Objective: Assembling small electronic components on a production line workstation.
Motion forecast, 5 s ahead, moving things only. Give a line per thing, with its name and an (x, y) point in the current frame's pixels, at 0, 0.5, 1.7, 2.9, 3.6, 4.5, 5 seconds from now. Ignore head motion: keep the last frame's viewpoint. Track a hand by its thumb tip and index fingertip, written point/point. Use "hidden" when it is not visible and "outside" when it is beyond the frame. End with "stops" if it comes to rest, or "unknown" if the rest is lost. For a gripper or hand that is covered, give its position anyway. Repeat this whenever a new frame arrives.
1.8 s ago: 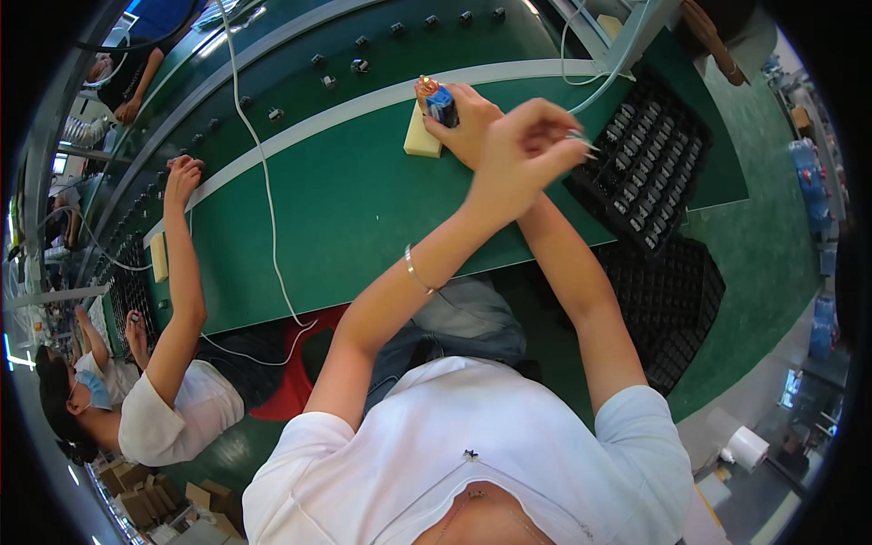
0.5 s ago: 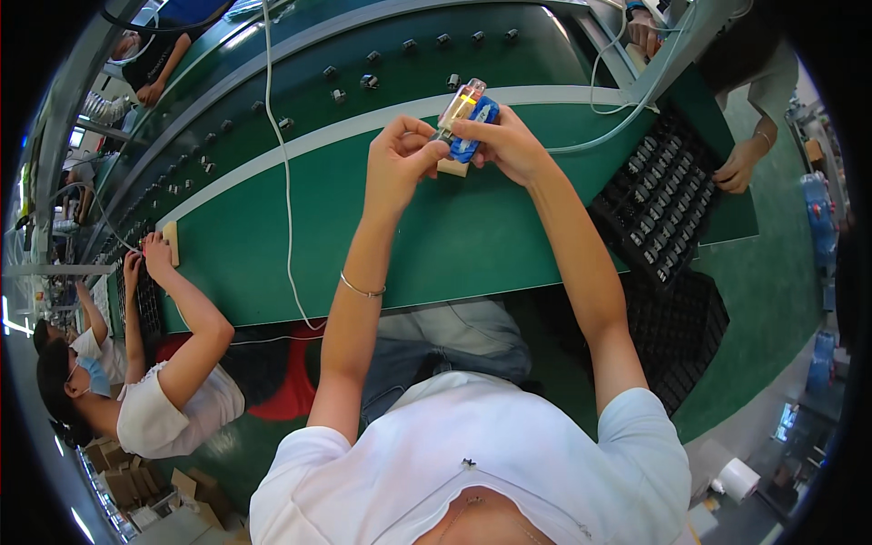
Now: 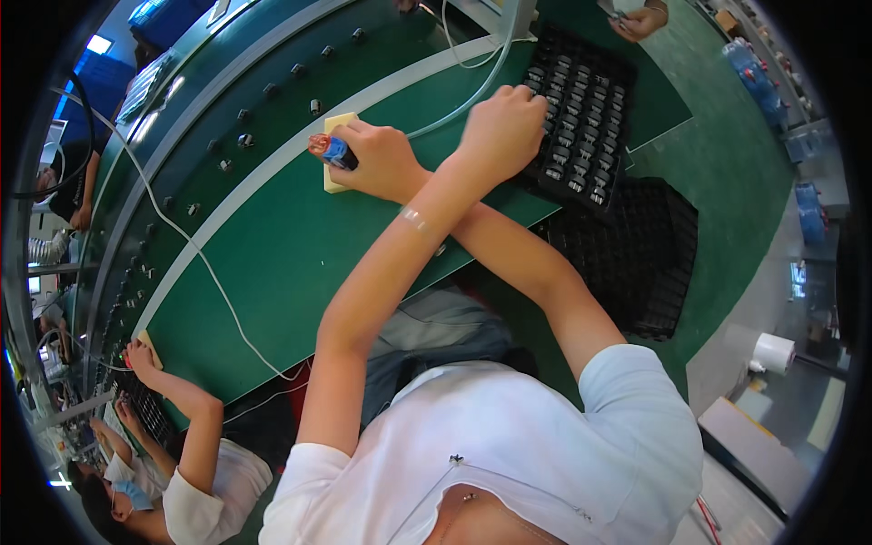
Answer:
tester with blue battery: (334, 150) (345, 145) (344, 125) (345, 128) (340, 142) (348, 132) (334, 65)
small pronged plug component: hidden hidden (409, 152) (305, 161) hidden hidden hidden
small pronged plug component: hidden hidden hidden hidden hidden (577, 163) (466, 148)
left hand: (534, 130)/(532, 114) (560, 135)/(555, 125) (446, 149)/(449, 132) (329, 154)/(317, 159) (563, 163)/(563, 156) (576, 174)/(582, 148) (467, 162)/(456, 133)
right hand: (333, 168)/(339, 144) (339, 161)/(346, 140) (335, 140)/(343, 118) (327, 130)/(329, 133) (339, 157)/(348, 133) (338, 150)/(346, 126) (331, 84)/(340, 64)

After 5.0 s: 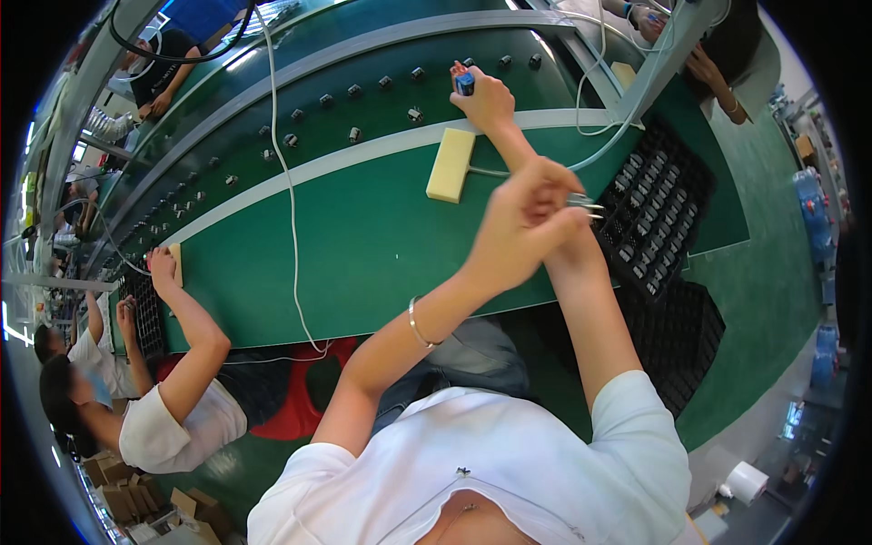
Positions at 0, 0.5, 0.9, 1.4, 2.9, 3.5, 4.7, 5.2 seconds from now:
tester with blue battery: (463, 80) (459, 128) (464, 151) (477, 138) (479, 127) (462, 139) stops
small pronged plug component: (580, 204) (426, 153) (439, 168) hidden hidden hidden hidden hidden
small pronged plug component: hidden hidden hidden hidden (640, 247) (643, 257) (380, 159) (391, 168)
left hand: (577, 216)/(576, 189) (423, 159)/(415, 157) (442, 175)/(428, 171) (438, 153)/(427, 145) (644, 255)/(645, 243) (639, 262)/(646, 246) (368, 159)/(385, 153) (377, 162)/(396, 159)
right hand: (455, 96)/(469, 81) (440, 123)/(440, 127) (448, 149)/(445, 153) (461, 147)/(470, 136) (459, 141)/(480, 138) (450, 155)/(469, 144) (459, 159)/(476, 149) (457, 165)/(473, 153)

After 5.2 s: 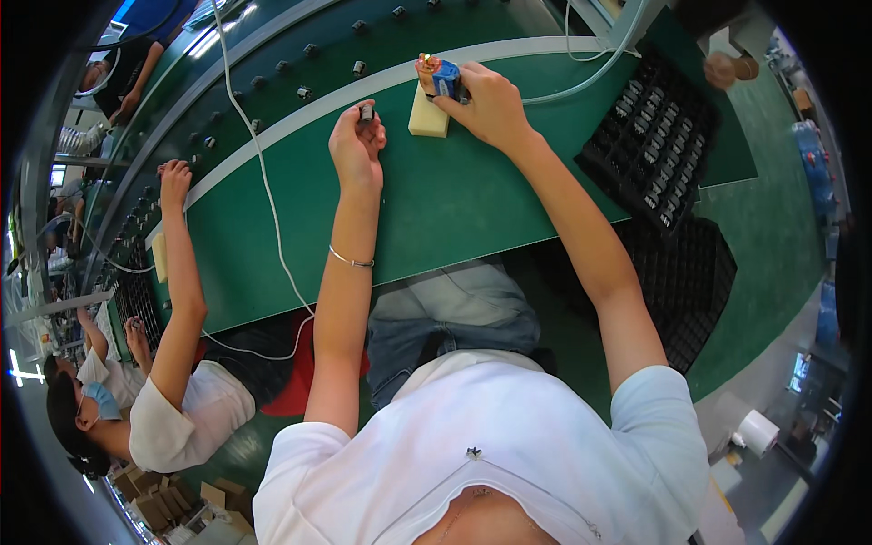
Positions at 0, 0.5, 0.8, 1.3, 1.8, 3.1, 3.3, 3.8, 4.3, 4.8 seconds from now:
tester with blue battery: (441, 78) (442, 74) (434, 35) (427, 17) (434, 83) (441, 80) (444, 82) (426, 81) (435, 83) (438, 47)
small pronged plug component: (367, 113) (372, 112) (376, 113) (384, 107) (406, 108) hidden hidden hidden hidden hidden
small pronged plug component: hidden hidden hidden hidden hidden hidden hidden hidden (681, 190) (340, 82)
left hand: (350, 109)/(371, 104) (356, 108)/(375, 103) (359, 109)/(380, 105) (373, 104)/(381, 101) (409, 112)/(401, 109) (593, 170)/(581, 157) (646, 174)/(645, 161) (653, 189)/(656, 181) (663, 196)/(663, 181) (331, 85)/(345, 66)
right hand: (439, 101)/(455, 87) (436, 96)/(461, 87) (423, 57)/(443, 45) (417, 37)/(438, 33) (427, 79)/(423, 91) (437, 97)/(451, 80) (431, 99)/(447, 80) (424, 101)/(440, 81) (428, 100)/(448, 87) (421, 66)/(434, 43)

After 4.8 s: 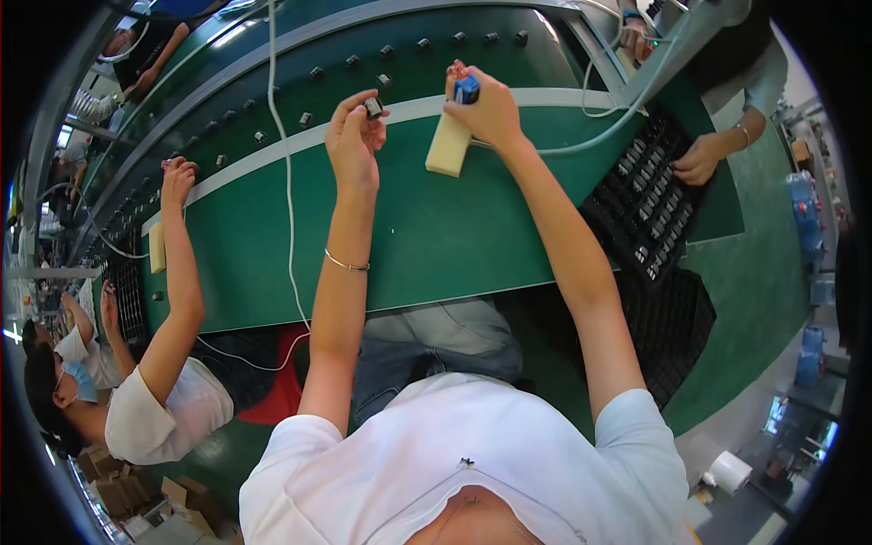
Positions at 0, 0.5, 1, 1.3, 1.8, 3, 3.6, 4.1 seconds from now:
tester with blue battery: (465, 87) (466, 52) (509, 109) (489, 113) (478, 126) (461, 120) stops
small pronged plug component: (372, 108) (380, 118) (448, 132) (447, 126) (449, 143) hidden hidden hidden
left hand: (363, 109)/(379, 93) (369, 115)/(381, 113) (446, 132)/(443, 117) (458, 137)/(442, 121) (465, 155)/(443, 138) (640, 246)/(652, 230) (645, 235)/(651, 222) (652, 229)/(656, 223)
right hand: (446, 103)/(462, 82) (454, 53)/(451, 52) (524, 105)/(480, 94) (476, 113)/(466, 94) (469, 123)/(458, 124) (452, 134)/(468, 117) stops

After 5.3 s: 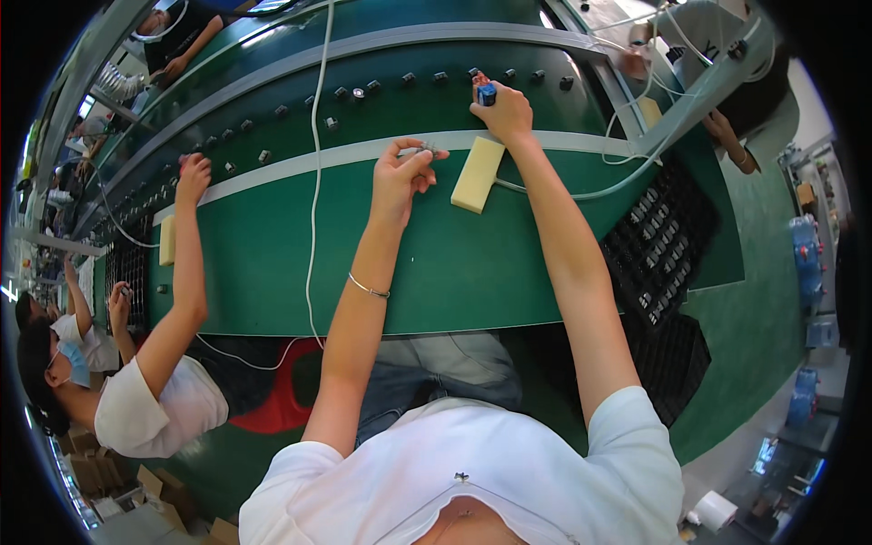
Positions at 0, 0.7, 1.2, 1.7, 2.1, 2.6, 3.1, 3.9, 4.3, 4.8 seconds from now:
tester with blue battery: (485, 93) (491, 148) (495, 162) (498, 164) (486, 163) (488, 161) (486, 86) (487, 162) (535, 144) (509, 158)
small pronged plug component: (424, 150) (462, 160) (469, 172) (475, 121) (455, 104) (404, 118) stops
small pronged plug component: hidden hidden hidden hidden hidden hidden hidden hidden (513, 140) (479, 162)
left hand: (425, 150)/(420, 145) (460, 166)/(454, 161) (471, 175)/(461, 171) (462, 128)/(452, 119) (460, 115)/(451, 105) (425, 90)/(416, 78) (547, 216)/(550, 209) (647, 256)/(653, 246) (518, 148)/(515, 130) (479, 163)/(471, 161)
right hand: (471, 107)/(482, 93) (480, 142)/(476, 145) (488, 164)/(482, 166) (484, 173)/(499, 150) (475, 175)/(489, 155) (476, 173)/(488, 148) (480, 104)/(495, 95) (475, 162)/(488, 146) (538, 132)/(528, 134) (505, 149)/(497, 154)

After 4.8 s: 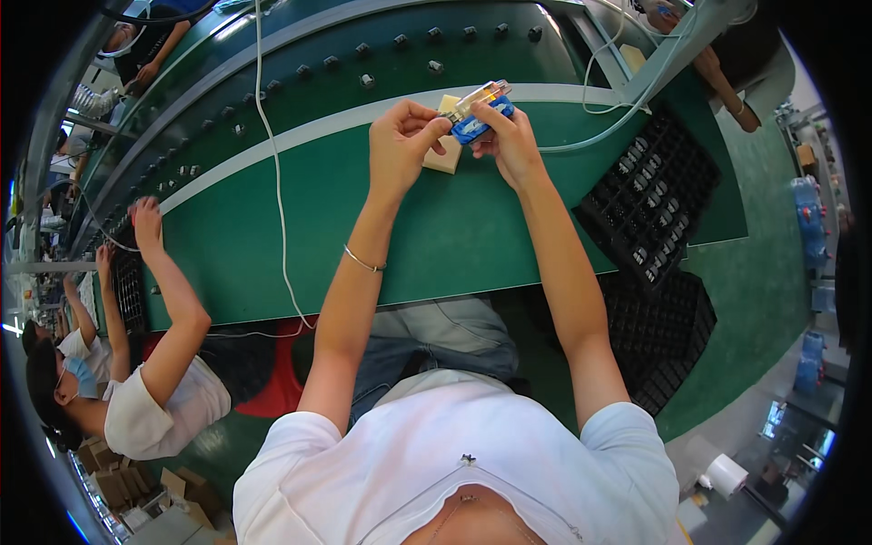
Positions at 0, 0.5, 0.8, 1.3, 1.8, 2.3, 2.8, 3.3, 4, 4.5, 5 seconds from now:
tester with blue battery: (481, 113) (479, 113) (470, 116) (463, 119) (452, 114) (453, 117) (462, 110) (460, 120) (458, 107) (448, 49) (464, 46)
small pronged plug component: hidden hidden hidden hidden hidden (673, 235) (388, 86) (389, 112) (390, 122) (382, 104) (405, 100)
left hand: (447, 121)/(439, 120) (441, 117)/(436, 119) (392, 107)/(402, 111) (595, 212)/(593, 204) (639, 254)/(639, 250) (663, 243)/(666, 228) (375, 79)/(386, 80) (373, 105)/(389, 106) (383, 110)/(387, 113) (376, 101)/(379, 108) (405, 102)/(403, 102)
right hand: (475, 104)/(469, 111) (475, 111)/(468, 113) (453, 124)/(471, 106) (449, 129)/(466, 110) (441, 128)/(455, 105) (440, 127)/(456, 107) (447, 124)/(466, 105) (445, 131)/(463, 112) (445, 111)/(450, 81) (436, 55)/(448, 37) (446, 50)/(457, 37)

